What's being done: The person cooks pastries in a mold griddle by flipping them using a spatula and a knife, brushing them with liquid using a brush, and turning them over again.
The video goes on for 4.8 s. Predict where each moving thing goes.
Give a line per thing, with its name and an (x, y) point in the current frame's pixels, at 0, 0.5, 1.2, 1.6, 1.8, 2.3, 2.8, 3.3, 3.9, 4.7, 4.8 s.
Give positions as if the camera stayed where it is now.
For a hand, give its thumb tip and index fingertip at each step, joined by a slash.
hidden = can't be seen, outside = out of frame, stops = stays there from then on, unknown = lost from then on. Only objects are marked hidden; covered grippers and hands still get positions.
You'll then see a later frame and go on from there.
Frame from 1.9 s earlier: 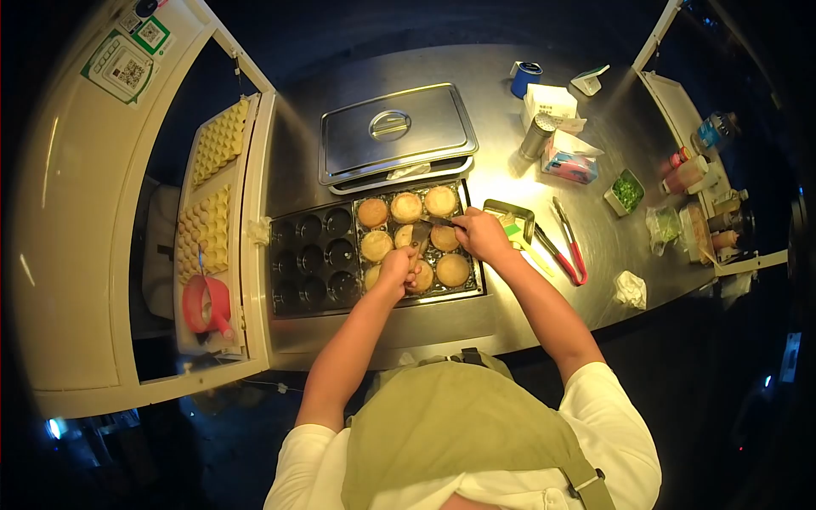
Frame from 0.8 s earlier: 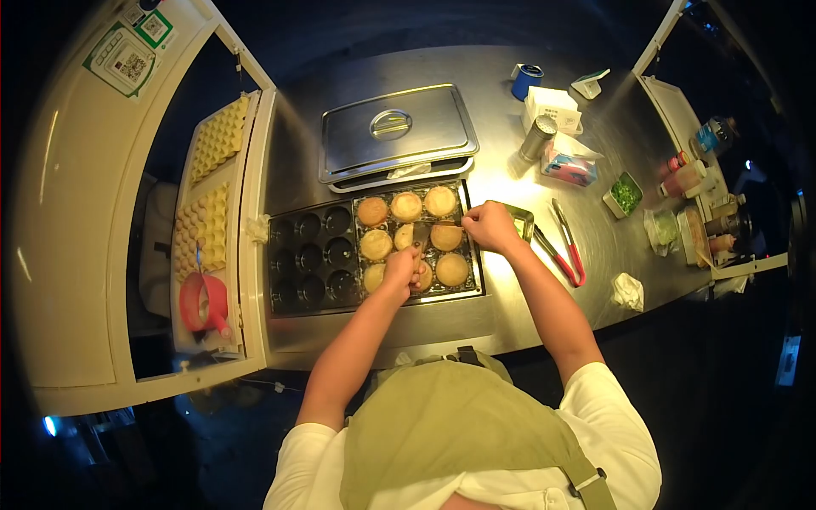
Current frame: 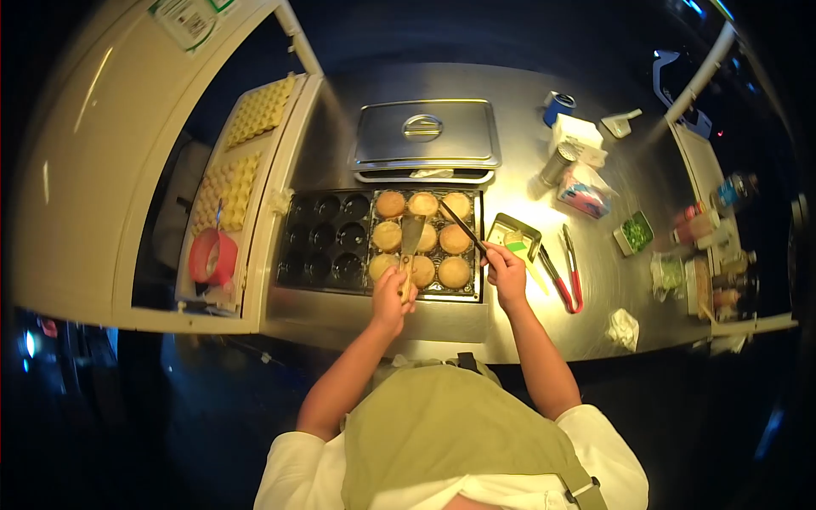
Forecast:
metal spatula with wooden handle: (408, 254) (294, 375) (237, 409) (248, 384) (272, 366) (349, 341) (358, 308) (357, 299) (370, 302) (349, 295) (345, 292)
black-handled knife: (469, 233) (355, 318) (306, 348) (286, 359) (331, 350) (426, 313) (404, 276) (411, 253) (403, 286) (414, 273) (417, 264)
left hand: (401, 274)/(412, 271) (299, 389)/(306, 382) (239, 413)/(247, 414) (250, 394)/(257, 394) (271, 380)/(280, 378) (345, 356)/(354, 357) (354, 321)/(360, 326) (349, 311)/(355, 317) (365, 303)/(373, 308) (344, 308)/(348, 315) (339, 305)/(344, 311)
right hand: (487, 252)/(480, 244) (373, 322)/(367, 319) (252, 366)/(256, 363) (294, 360)/(297, 359) (347, 356)/(347, 354) (441, 325)/(439, 318) (409, 281)/(418, 282) (419, 250)/(425, 261) (414, 287)/(413, 283) (425, 275)/(422, 270) (425, 267)/(423, 264)

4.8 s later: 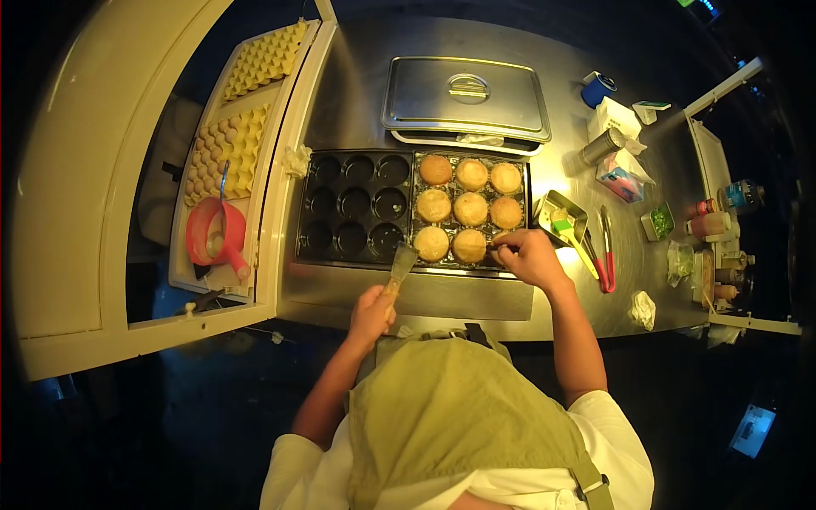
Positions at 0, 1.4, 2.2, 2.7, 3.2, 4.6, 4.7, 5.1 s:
metal spatula with wooden handle: (398, 274) (419, 252) (413, 233) (447, 207) (424, 274) (404, 306) (401, 303) (393, 313)
black-handled knife: (490, 246) (480, 216) (513, 201) (491, 170) (554, 304) (573, 295) stops
yellow and green basting brush: (578, 246) (578, 246) (578, 246) (578, 246) (578, 246) (598, 252) (598, 248) (522, 253)
left hand: (392, 290)/(397, 295) (416, 241)/(427, 247) (406, 246)/(410, 256) (440, 225)/(444, 233) (423, 307)/(423, 299) (415, 337)/(411, 329) (411, 335)/(407, 326) (402, 341)/(400, 333)
right hand: (500, 250)/(495, 246) (484, 222)/(482, 222) (517, 205)/(514, 204) (510, 182)/(508, 183) (557, 313)/(553, 307) (602, 250)/(597, 244) (605, 250)/(600, 244) (538, 251)/(529, 248)

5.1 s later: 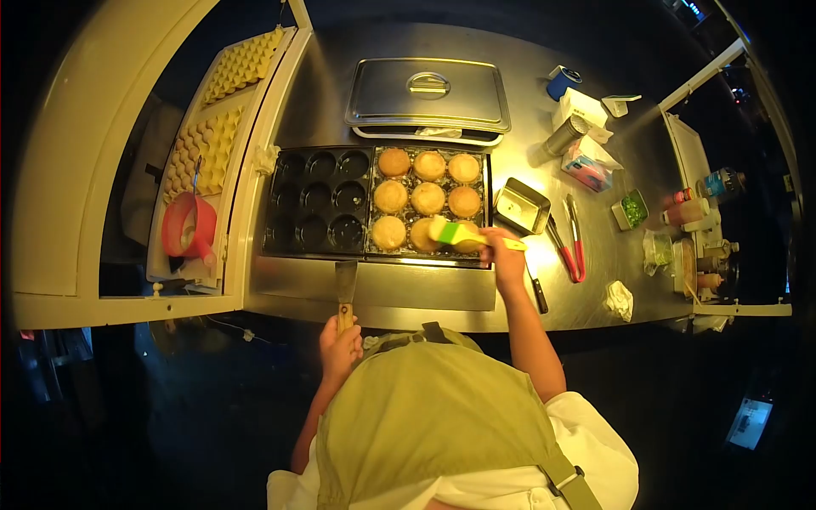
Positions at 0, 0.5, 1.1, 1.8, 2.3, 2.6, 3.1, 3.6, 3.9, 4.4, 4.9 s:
metal spatula with wooden handle: (345, 297) (346, 302) (331, 301) (319, 293) (317, 299) (319, 302) (318, 304) (311, 303) (304, 304) (308, 297) (319, 301)
yellow and green basting brush: (477, 237) (509, 238) (440, 219) (406, 196) (397, 236) (449, 194) (453, 183) (392, 197) (398, 176) (395, 164) (479, 176)
left hand: (355, 325)/(353, 318) (357, 329)/(356, 322) (343, 327)/(342, 320) (333, 322)/(331, 315) (331, 324)/(330, 317) (333, 328)/(332, 321) (331, 328)/(330, 322) (325, 328)/(324, 322) (320, 330)/(318, 322) (321, 322)/(320, 316) (331, 327)/(330, 321)
right hand: (492, 233)/(483, 232) (511, 228)/(504, 231) (443, 209)/(439, 214) (403, 175)/(407, 188) (401, 234)/(399, 233) (447, 187)/(445, 189) (463, 168)/(458, 176) (391, 196)/(390, 194) (399, 165)/(399, 169) (404, 144)/(407, 152) (483, 164)/(483, 172)

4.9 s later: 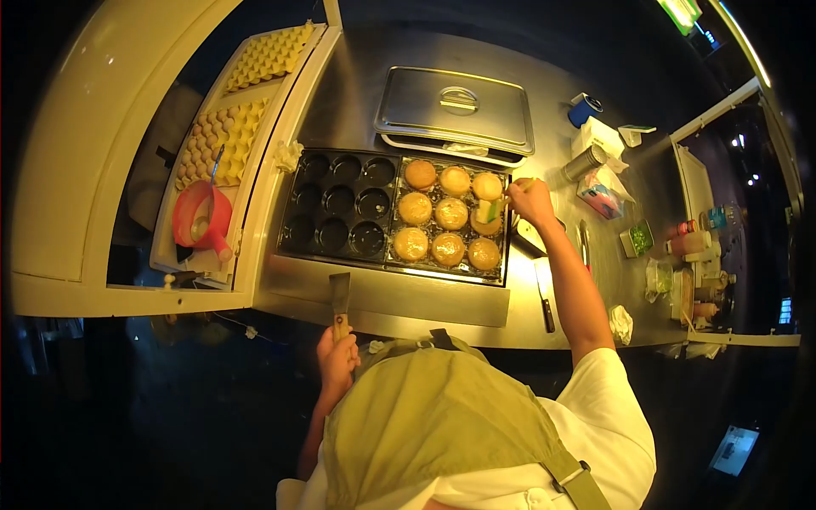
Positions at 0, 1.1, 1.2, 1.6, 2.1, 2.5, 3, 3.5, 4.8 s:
metal spatula with wooden handle: (340, 307) (334, 307) (332, 303) (320, 311) (317, 313) (316, 314) (303, 306) (317, 301) (327, 300)
yellow and green basting brush: (506, 198) (463, 182) (423, 178) (447, 183) (489, 162) (477, 151) (427, 144) (426, 159) (516, 173)
left hand: (351, 335)/(350, 329) (344, 332)/(344, 326) (344, 329)/(343, 324) (335, 337)/(332, 330) unknown
right hand: (511, 186)/(509, 194) (467, 178)/(461, 175) (430, 177)/(423, 172) (453, 183)/(446, 180) (496, 151)/(489, 157) (484, 138)/(480, 145) (427, 129)/(432, 137) (423, 162)/(421, 158) (518, 158)/(517, 168)

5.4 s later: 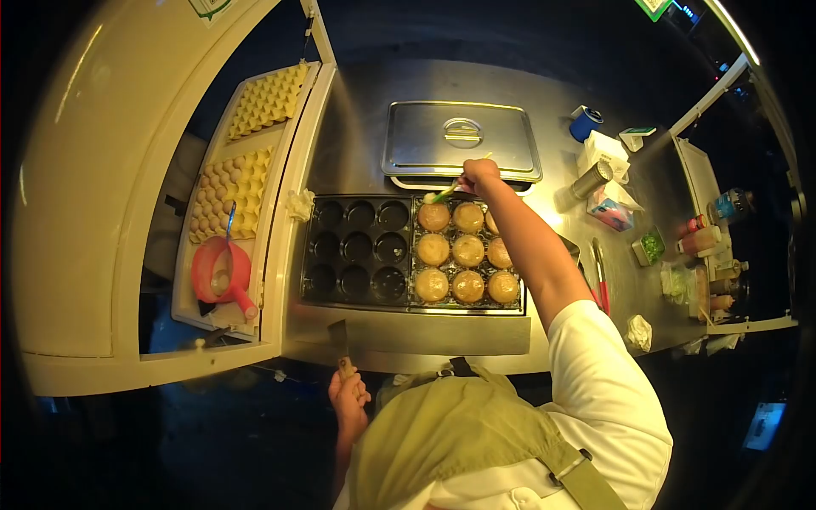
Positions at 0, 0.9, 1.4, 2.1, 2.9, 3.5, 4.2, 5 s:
metal spatula with wooden handle: (342, 351) (382, 349) (375, 356) (387, 356) (385, 357) (375, 357) (363, 370) (357, 355)
yellow and green basting brush: (453, 187) (514, 208) (533, 258) (537, 304) (470, 307) (532, 290) (443, 265) (442, 297)
left hand: (357, 376)/(355, 370) (393, 376)/(392, 369) (388, 382)/(387, 375) (396, 382)/(396, 375) (397, 383)/(395, 377) (387, 383)/(385, 378) (377, 392)/(375, 387) (370, 378)/(369, 372)
right hand: (466, 170)/(463, 175) (525, 201)/(523, 206) (544, 249)/(536, 254) (545, 293)/(540, 299) (477, 317)/(469, 312) (537, 286)/(531, 288) (445, 261)/(448, 262) (446, 300)/(442, 295)

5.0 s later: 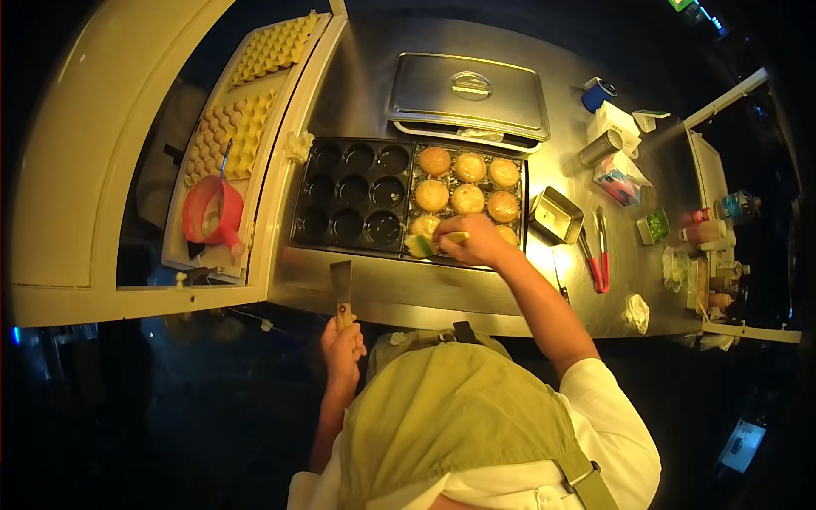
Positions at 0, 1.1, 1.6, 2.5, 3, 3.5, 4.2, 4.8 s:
metal spatula with wooden handle: (343, 297) (328, 306) (337, 303) (353, 302) (386, 301) (420, 317) (375, 354) (303, 419)
black-handled knife: (561, 280) (561, 280) (561, 280) (561, 280) (561, 280) (561, 280) (518, 296) (418, 379)
yellow and green basting brush: (437, 242) (456, 172) (422, 193) (536, 198) (576, 233) (572, 243) stops
left hand: (355, 323)/(354, 317) (345, 328)/(342, 324) (352, 326)/(349, 322) (367, 330)/(364, 323) (395, 329)/(392, 323) (427, 345)/(422, 339) (386, 378)/(382, 373) (320, 436)/(317, 431)
right hand: (441, 243)/(437, 239) (461, 157)/(464, 163) (420, 182)/(424, 181) (540, 187)/(537, 190) (588, 232)/(583, 231) (572, 301)/(584, 294) (521, 321)/(518, 327) (410, 410)/(422, 414)

